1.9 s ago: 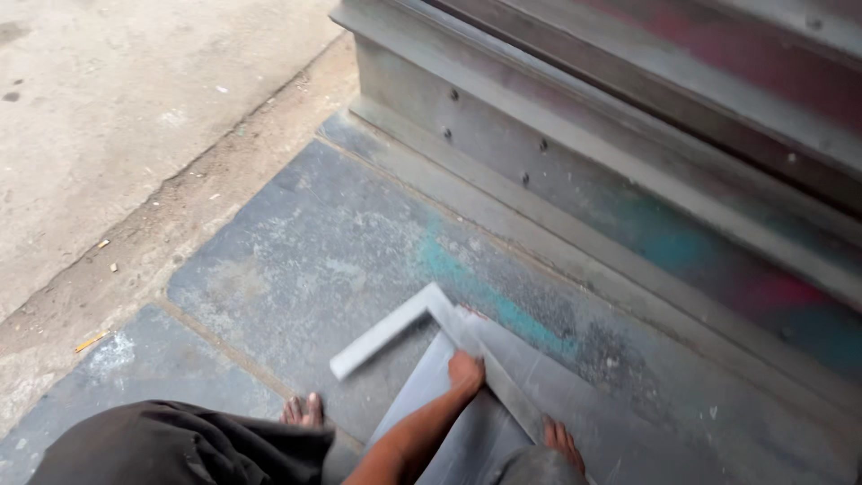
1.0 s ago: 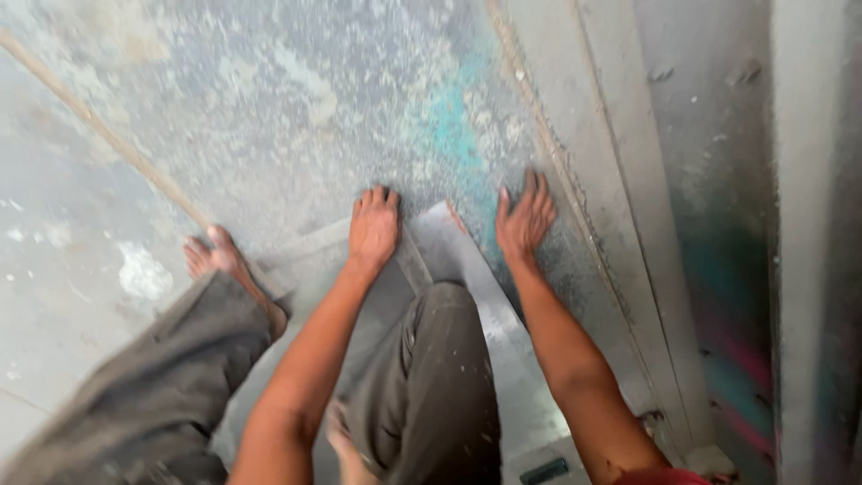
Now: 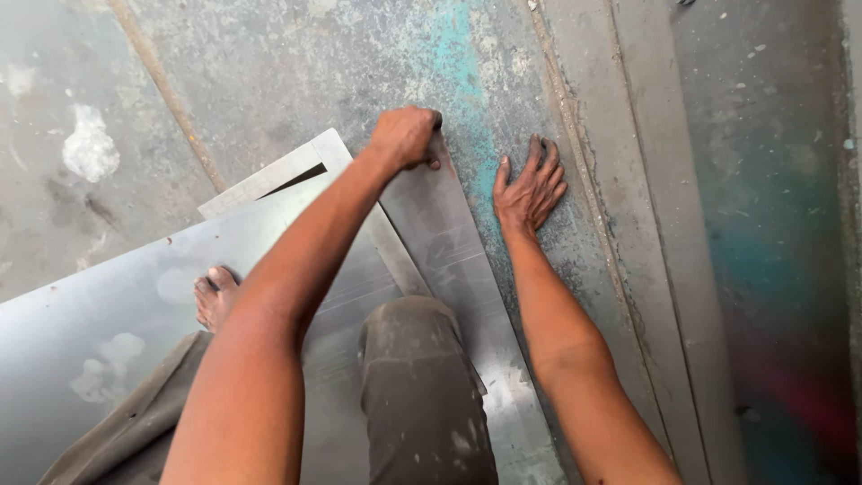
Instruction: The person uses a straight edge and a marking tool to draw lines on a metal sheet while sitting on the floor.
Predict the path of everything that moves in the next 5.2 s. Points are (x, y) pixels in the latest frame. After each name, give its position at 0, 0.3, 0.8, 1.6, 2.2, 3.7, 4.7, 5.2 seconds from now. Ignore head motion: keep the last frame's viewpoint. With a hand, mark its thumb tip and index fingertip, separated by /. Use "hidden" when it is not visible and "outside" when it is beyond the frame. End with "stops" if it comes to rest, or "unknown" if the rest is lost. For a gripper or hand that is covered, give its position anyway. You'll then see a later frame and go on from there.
L-shaped steel try square: (389, 244) (389, 244) (389, 244) (423, 208) (462, 229) (471, 228) (464, 220) (466, 222)
left hand: (434, 167)/(429, 137) (431, 140)/(425, 127) (151, 219)/(129, 189) (251, 179)/(232, 151) (288, 213)/(273, 191) stops
right hand: (505, 158)/(537, 136) (503, 156)/(537, 134) (495, 165)/(528, 144) (352, 141)/(372, 107) (392, 170)/(391, 143) (403, 160)/(409, 158) (394, 164)/(399, 140) (396, 162)/(404, 142)

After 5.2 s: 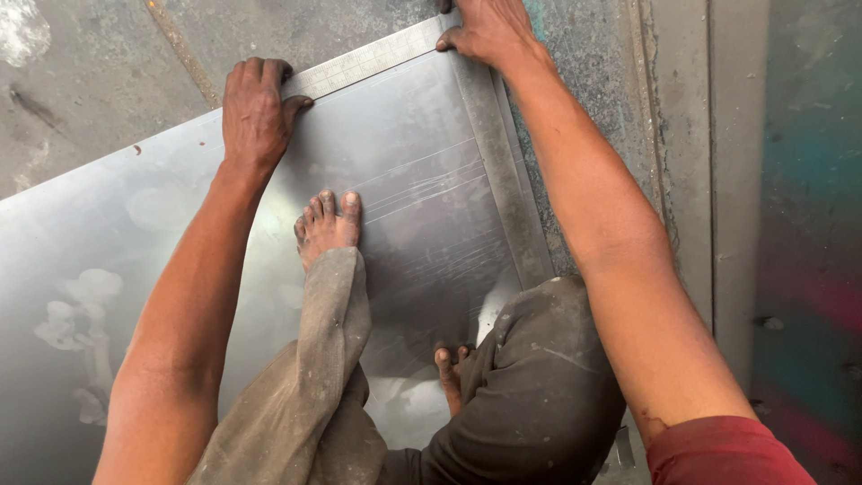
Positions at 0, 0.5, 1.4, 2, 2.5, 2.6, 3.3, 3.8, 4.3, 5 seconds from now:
L-shaped steel try square: (493, 135) (490, 133) (489, 129) (506, 151) (497, 155) (500, 157) (503, 162) (505, 159) (499, 147) (299, 74)
small yellow marking tool: hidden hidden hidden hidden (561, 51) (536, 37) hidden hidden (548, 335) (620, 163)
left hand: (308, 101)/(285, 69) (307, 99)/(284, 69) (310, 103)/(283, 62) (511, 195)/(491, 98) (513, 193)/(492, 97) (512, 194)/(492, 98) (515, 196)/(499, 100) (513, 199)/(496, 101) (507, 197)/(478, 166) (180, 196)/(99, 187)

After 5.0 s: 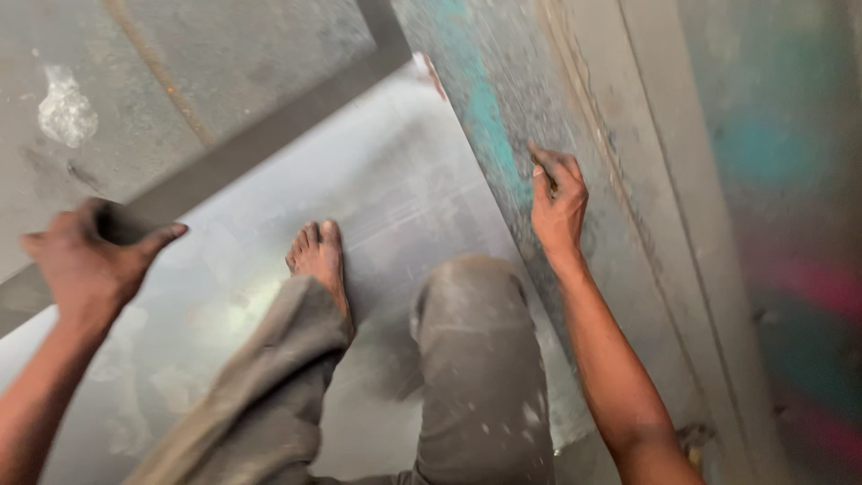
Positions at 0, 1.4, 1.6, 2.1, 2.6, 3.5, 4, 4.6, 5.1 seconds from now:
L-shaped steel try square: (276, 128) (305, 155) stops
small yellow marking tool: (543, 167) (327, 169) (311, 175) (307, 175) (323, 198) (281, 184) (305, 209) (279, 187) (299, 211)
left hand: (183, 230)/(122, 227) (260, 196)/(226, 181) stops
right hand: (536, 163)/(532, 144) (328, 172)/(321, 162) (313, 180)/(306, 170) (306, 179)/(302, 171) (323, 194)/(325, 193) (284, 184)/(283, 179) (307, 207)/(307, 202) (281, 192)/(279, 184) (303, 205)/(301, 201)

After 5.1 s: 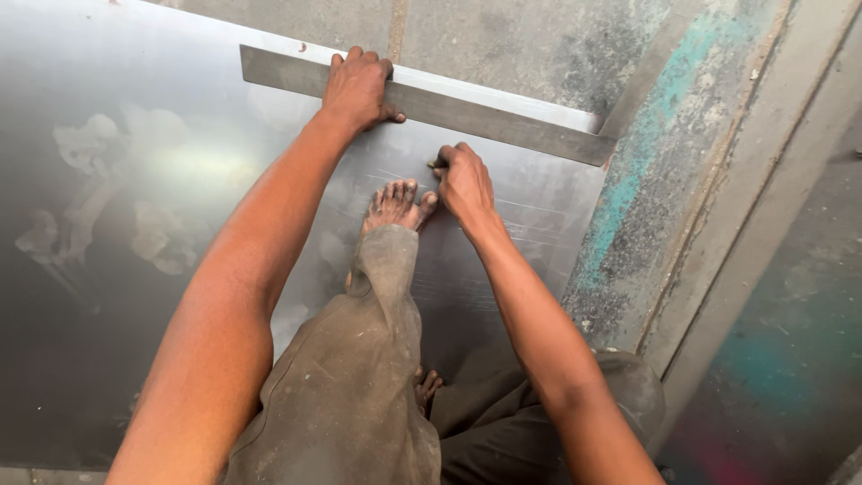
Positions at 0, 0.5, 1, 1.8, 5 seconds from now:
small yellow marking tool: (435, 166) (445, 135) (453, 175) (473, 145) (475, 142)
right hand: (444, 163)/(444, 159) (444, 138)/(448, 133) (449, 176)/(452, 170) (469, 147)/(475, 141) (471, 145)/(476, 136)

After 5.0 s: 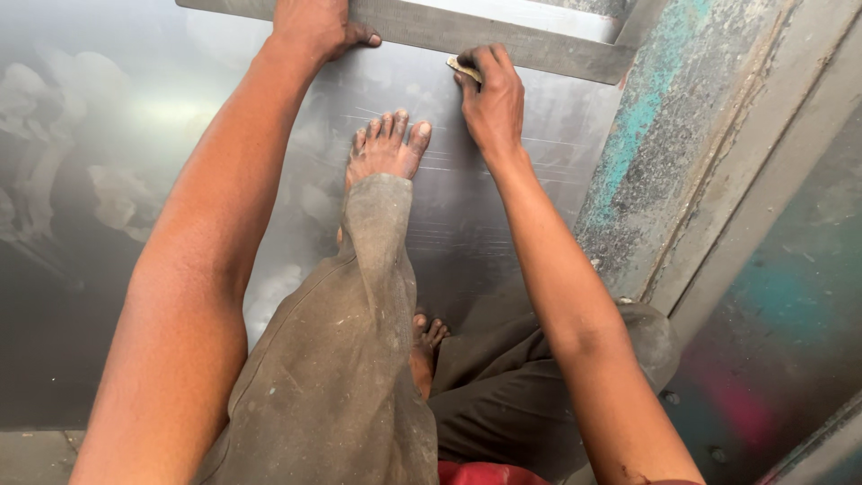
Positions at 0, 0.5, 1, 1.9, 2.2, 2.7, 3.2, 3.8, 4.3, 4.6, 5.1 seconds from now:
L-shaped steel try square: (465, 34) (467, 31) (460, 37) (461, 35) (451, 34) (383, 173) (387, 230) (434, 172) (440, 159) (445, 167) (433, 170)
small yellow marking tool: (463, 69) (463, 68) (454, 88) (446, 88) (504, 125) hidden hidden (519, 225) (532, 222) (465, 221) (446, 210)
left hand: (379, 42)/(349, 3) (381, 43)/outside (382, 42)/outside (381, 43)/outside (376, 42)/outside (287, 229)/(219, 170) (330, 237)/(308, 195) (359, 188)/(335, 149) (357, 178)/(336, 129) (361, 181)/(334, 142) (362, 180)/(339, 147)
right hand: (459, 73)/(464, 61) (460, 72)/(464, 60) (462, 78)/(461, 78) (449, 83)/(449, 81) (501, 129)/(501, 119) (512, 310)/(524, 282) (491, 319)/(507, 297) (520, 230)/(530, 223) (531, 229)/(548, 210) (461, 225)/(464, 216) (444, 210)/(446, 205)

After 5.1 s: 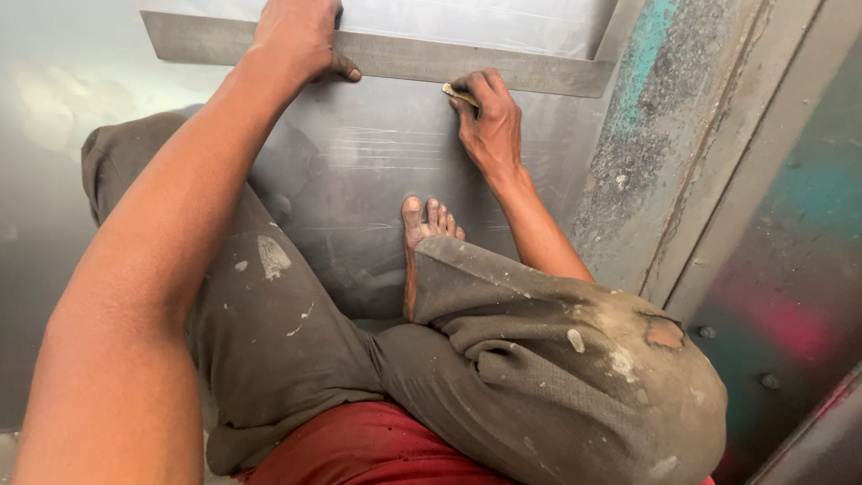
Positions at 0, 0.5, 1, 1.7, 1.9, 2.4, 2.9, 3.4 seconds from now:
small yellow marking tool: (459, 96) (447, 93) (443, 94) (445, 95) (448, 95) (445, 93) (439, 85) (466, 108)

